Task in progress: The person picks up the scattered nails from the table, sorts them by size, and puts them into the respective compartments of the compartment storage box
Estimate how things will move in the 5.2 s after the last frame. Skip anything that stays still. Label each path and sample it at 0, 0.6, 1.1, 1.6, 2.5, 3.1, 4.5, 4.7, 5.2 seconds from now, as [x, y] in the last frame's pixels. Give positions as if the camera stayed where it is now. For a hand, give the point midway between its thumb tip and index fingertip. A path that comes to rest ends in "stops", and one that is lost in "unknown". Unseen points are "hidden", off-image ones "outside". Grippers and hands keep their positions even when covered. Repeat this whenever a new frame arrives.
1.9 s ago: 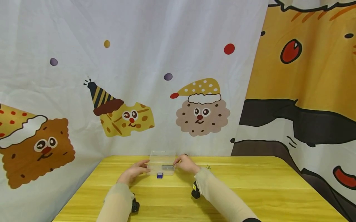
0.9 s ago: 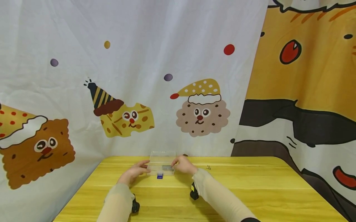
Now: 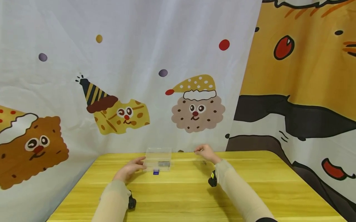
small metal nail: [205, 163] [205, 163] [205, 162] [205, 162] [205, 163] [205, 161] [178, 159] [174, 160] [169, 162]
right hand: [195, 153] [206, 160] [207, 164] [206, 165] [206, 165] [205, 162] [179, 159] [175, 160] [170, 164]

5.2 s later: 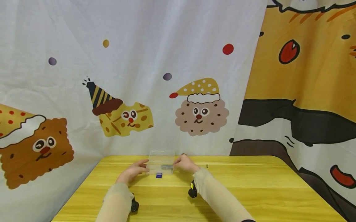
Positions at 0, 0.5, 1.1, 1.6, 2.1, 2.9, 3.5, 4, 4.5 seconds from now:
right hand: [173, 167] [171, 169] [180, 163] [199, 159] [210, 165] [209, 166] [210, 166] [210, 166] [207, 164]

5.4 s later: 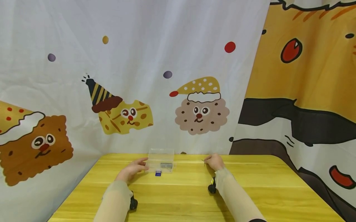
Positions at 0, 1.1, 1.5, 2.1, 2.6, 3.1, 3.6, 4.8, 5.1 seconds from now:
small metal nail: [203, 160] [195, 156] [188, 156] [179, 157] [173, 160] [170, 164] [169, 165] hidden hidden
right hand: [206, 162] [196, 157] [190, 158] [180, 159] [174, 161] [171, 166] [171, 169] [201, 160] [206, 162]

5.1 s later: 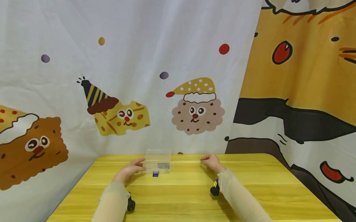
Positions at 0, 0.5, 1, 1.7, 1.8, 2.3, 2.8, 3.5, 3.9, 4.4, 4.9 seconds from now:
small metal nail: [201, 164] [201, 164] [202, 165] [202, 165] [202, 165] [200, 163] [194, 158] [184, 158] [178, 161] [172, 160] [166, 164]
right hand: [202, 162] [202, 165] [202, 165] [204, 166] [204, 166] [201, 164] [195, 158] [185, 160] [179, 161] [173, 162] [168, 166]

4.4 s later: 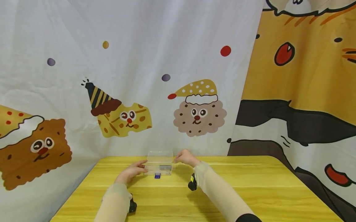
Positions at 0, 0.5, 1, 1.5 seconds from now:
small metal nail: [174, 161] [168, 165] stops
right hand: [175, 163] [170, 168] stops

